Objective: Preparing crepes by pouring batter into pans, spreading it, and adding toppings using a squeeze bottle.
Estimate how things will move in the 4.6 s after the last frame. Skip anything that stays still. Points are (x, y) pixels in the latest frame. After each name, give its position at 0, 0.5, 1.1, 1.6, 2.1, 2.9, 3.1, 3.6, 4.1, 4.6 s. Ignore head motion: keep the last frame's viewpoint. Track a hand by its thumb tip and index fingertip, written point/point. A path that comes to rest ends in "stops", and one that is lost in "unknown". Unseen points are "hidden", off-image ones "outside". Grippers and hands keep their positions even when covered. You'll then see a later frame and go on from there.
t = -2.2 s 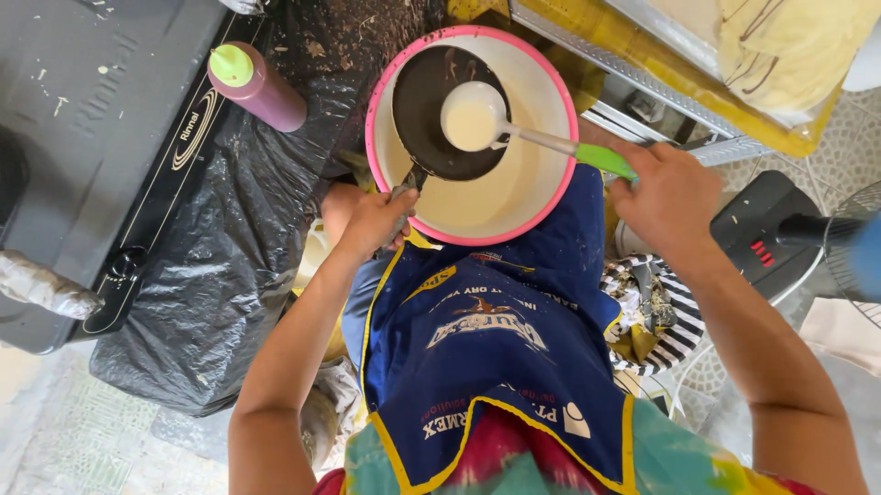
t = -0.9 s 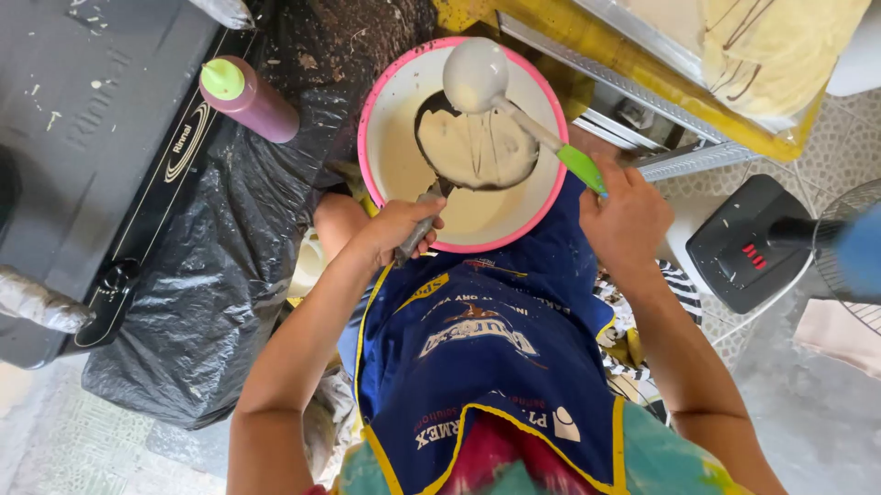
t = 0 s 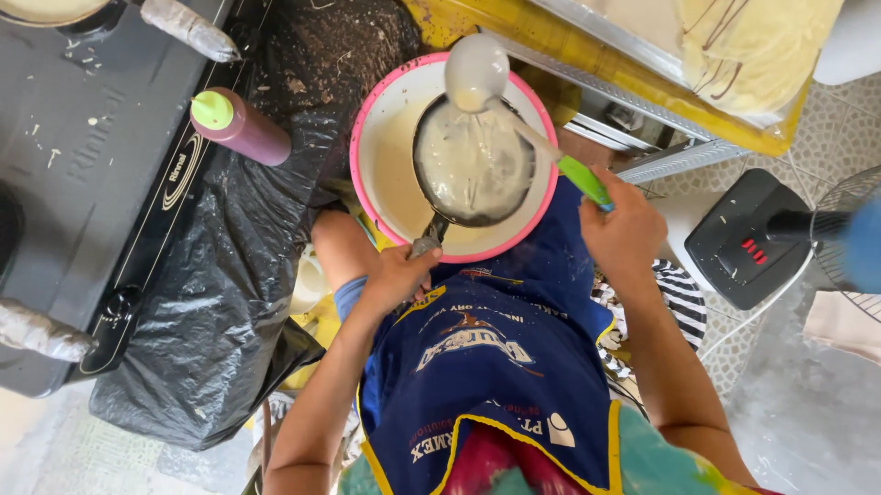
black frying pan with wrapped handle: (474, 159) (459, 166) (448, 158) (411, 165) (115, 128) outside stops
black frying pan with wrapped handle: (34, 330) (34, 330) (34, 330) (34, 330) outside (575, 77) (782, 50) (756, 28) (364, 6) (6, 370)
ladle with green handle: (534, 138) (514, 211) (508, 234) hidden hidden (536, 240) stops
left hand: (438, 251)/(430, 265) (387, 243)/(373, 247) (391, 242)/(387, 244) (386, 249)/(384, 252) (215, 288)/(242, 293) (161, 362)/(150, 356) (213, 342)/(261, 330) (289, 277)/(324, 288) (477, 224)/(444, 184) (232, 394)/(234, 398)
right hand: (587, 200)/(593, 169) (556, 237)/(547, 221) (540, 251)/(537, 230) (161, 334)/(163, 304) outside (625, 223)/(599, 194) (708, 170)/(729, 155) (755, 142)/(787, 107) (502, 160)/(471, 196) (245, 179)/(260, 94)

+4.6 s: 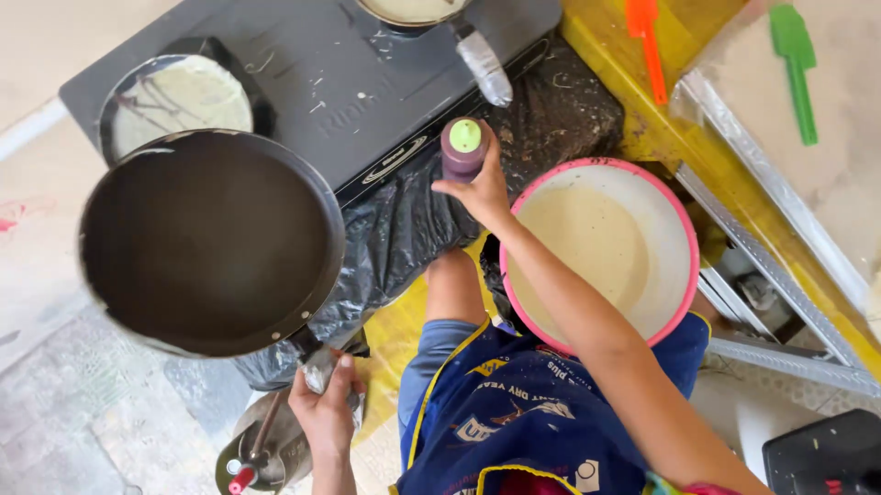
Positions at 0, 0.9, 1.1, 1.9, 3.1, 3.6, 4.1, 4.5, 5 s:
black frying pan with wrapped handle: (212, 242) (611, 263) (611, 264) (312, 223) (581, 233) (603, 236) (573, 207) (594, 171) (635, 265)
ladle with green handle: (639, 359) (639, 359) (639, 359) hidden (704, 326) (683, 295) (714, 242) (700, 275) (699, 279)
squeeze bottle with green cap: (464, 150) (689, 368) (720, 355) (439, 157) stops
left hand: (347, 355)/(344, 359) (554, 346)/(543, 353) (555, 349)/(538, 365) (387, 374)/(385, 371) (510, 297)/(483, 288) (548, 284)/(520, 301) (524, 281)/(531, 304) (556, 282)/(560, 294) (583, 308)/(563, 321)
right hand: (437, 181)/(489, 124) (641, 355)/(679, 321) (665, 337)/(704, 308) (424, 177)/(446, 134) (754, 365)/(756, 359) (751, 367)/(758, 332) (769, 322)/(776, 294) (772, 363)/(768, 335) (736, 358)/(754, 334)

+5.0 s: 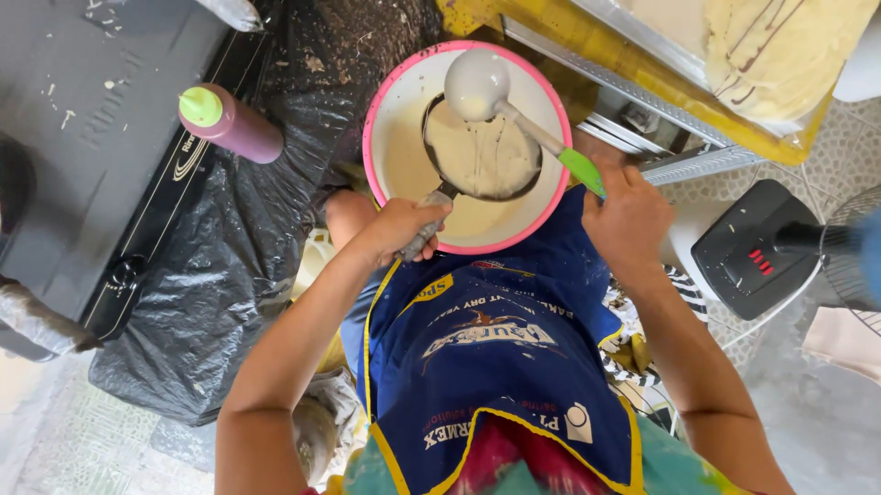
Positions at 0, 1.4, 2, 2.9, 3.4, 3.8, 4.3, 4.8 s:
black frying pan with wrapped handle: (482, 144) (497, 124) (456, 143) (473, 130) (432, 136) (386, 108) outside outside
black frying pan with wrapped handle: (234, 12) (234, 12) (234, 12) (234, 12) (234, 12) outside outside (774, 4)
ladle with green handle: (534, 131) (569, 119) (567, 137) (531, 223) (543, 231) stops
left hand: (449, 208)/(441, 229) (459, 240)/(457, 254) (425, 239)/(405, 245) (408, 227)/(393, 223) (420, 231)/(407, 219) (414, 218)/(406, 229) outside/(219, 0) (268, 56)/(320, 51)
right hand: (595, 190)/(598, 160) (634, 190)/(642, 161) (602, 187)/(609, 166) (543, 244)/(547, 225) (331, 79)/(326, 56) outside outside (740, 165)/(716, 136)

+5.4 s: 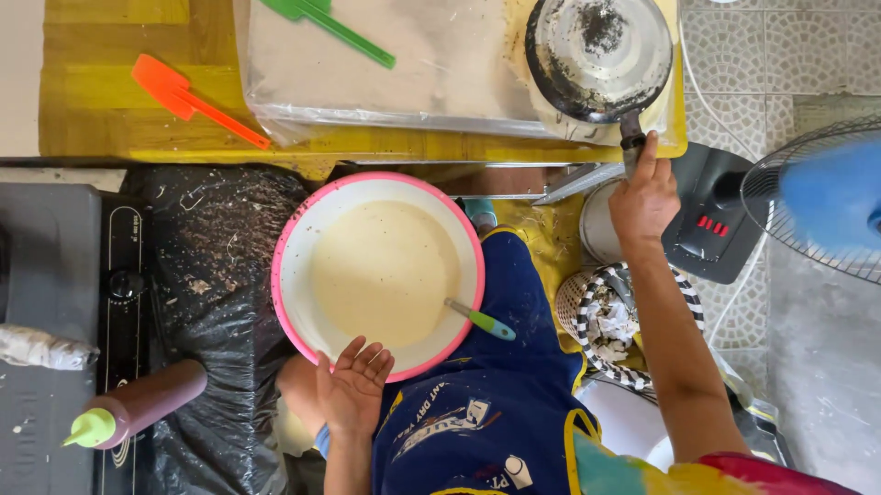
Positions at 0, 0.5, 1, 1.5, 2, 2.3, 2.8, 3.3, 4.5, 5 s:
black frying pan with wrapped handle: (600, 52) (572, 57) (556, 51) (158, 275) outside outside (325, 364) (201, 399) (414, 213) (650, 341)
squeeze bottle with green cap: (140, 403) (140, 403) (140, 403) (140, 403) (143, 403) (195, 388) (432, 359) (331, 349) (155, 368) (155, 368)
green plastic spatula: (328, 23) (328, 23) (328, 23) (328, 23) (328, 23) (328, 23) (328, 23) (328, 23) (514, 164) (694, 364)
left hand: (322, 353)/(364, 341) (406, 350)/(420, 348) (428, 354)/(430, 345) (388, 359)/(352, 328) outside outside (380, 436)/(385, 446) (312, 485)/(317, 493) (418, 340)/(415, 351) (586, 392)/(566, 401)
right hand: (637, 179)/(656, 133) (687, 112)/(678, 52) (579, 113)/(577, 53) (361, 320)/(354, 372) (159, 446)/(121, 373) (184, 432)/(156, 368) (405, 397)/(388, 330) (289, 405)/(292, 317) (548, 203)/(542, 176) (674, 403)/(680, 393)

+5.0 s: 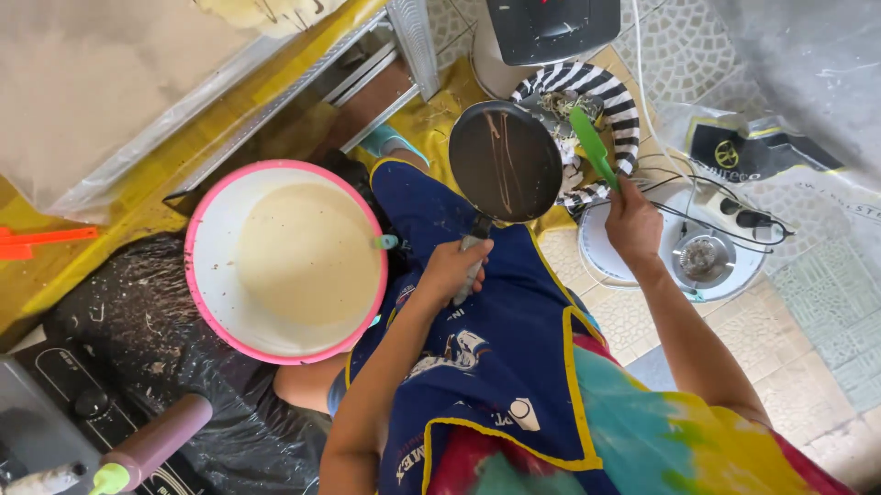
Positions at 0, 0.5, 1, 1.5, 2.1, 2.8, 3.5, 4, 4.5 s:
black frying pan with wrapped handle: (505, 161) (534, 155) (523, 157) (506, 152) (173, 323) (230, 363) (208, 352) (202, 347) (248, 312)
ladle with green handle: (384, 242) (384, 242) (384, 242) (384, 242) (384, 242) (337, 246) (231, 330) (182, 343) (231, 308)
green plastic spatula: (593, 147) (582, 136) (571, 125) (588, 146) (204, 83) hidden hidden hidden hidden
left hand: (490, 245)/(485, 263) (501, 240)/(500, 260) (506, 248)/(496, 263) (488, 248)/(474, 259) (313, 387)/(319, 407) (316, 413)/(332, 427) (272, 399)/(300, 398) (303, 383)/(328, 372) (292, 358)/(323, 359)
right hand: (609, 194)/(612, 181) (607, 184)/(609, 177) (597, 173)/(597, 162) (601, 180)/(603, 174) (262, 112)/(226, 84) (362, 214)/(365, 214) (303, 272)/(261, 285) (268, 283)/(221, 299) (316, 274)/(273, 267)

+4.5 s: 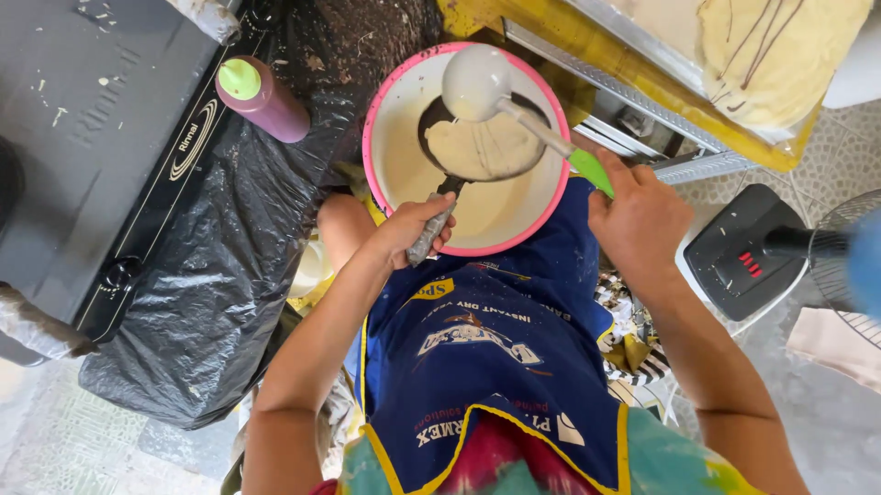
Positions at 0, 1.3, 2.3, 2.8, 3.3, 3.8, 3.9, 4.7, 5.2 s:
black frying pan with wrapped handle: (30, 323) (30, 323) (30, 323) (30, 323) (30, 323) (30, 323) (30, 323) (327, 0) (802, 52)
black frying pan with wrapped handle: (483, 135) (537, 134) (506, 138) (472, 164) (468, 146) (454, 133) (457, 131) outside (44, 177)
ladle with green handle: (537, 128) (597, 114) (560, 184) (532, 224) (546, 226) stops
left hand: (451, 195)/(452, 223) (478, 241)/(473, 259) (425, 233)/(403, 241) (416, 237)/(412, 241) (443, 232)/(424, 237) (436, 230)/(428, 247) (420, 226)/(415, 243) (34, 271)/(84, 269) unknown
right hand: (601, 193)/(599, 153) (646, 189)/(651, 152) (598, 215)/(592, 195) (561, 240)/(549, 222) (375, 75)/(378, 70) (78, 286)/(111, 261) (7, 313)/(80, 289) (492, 157)/(479, 183) (741, 164)/(765, 148)

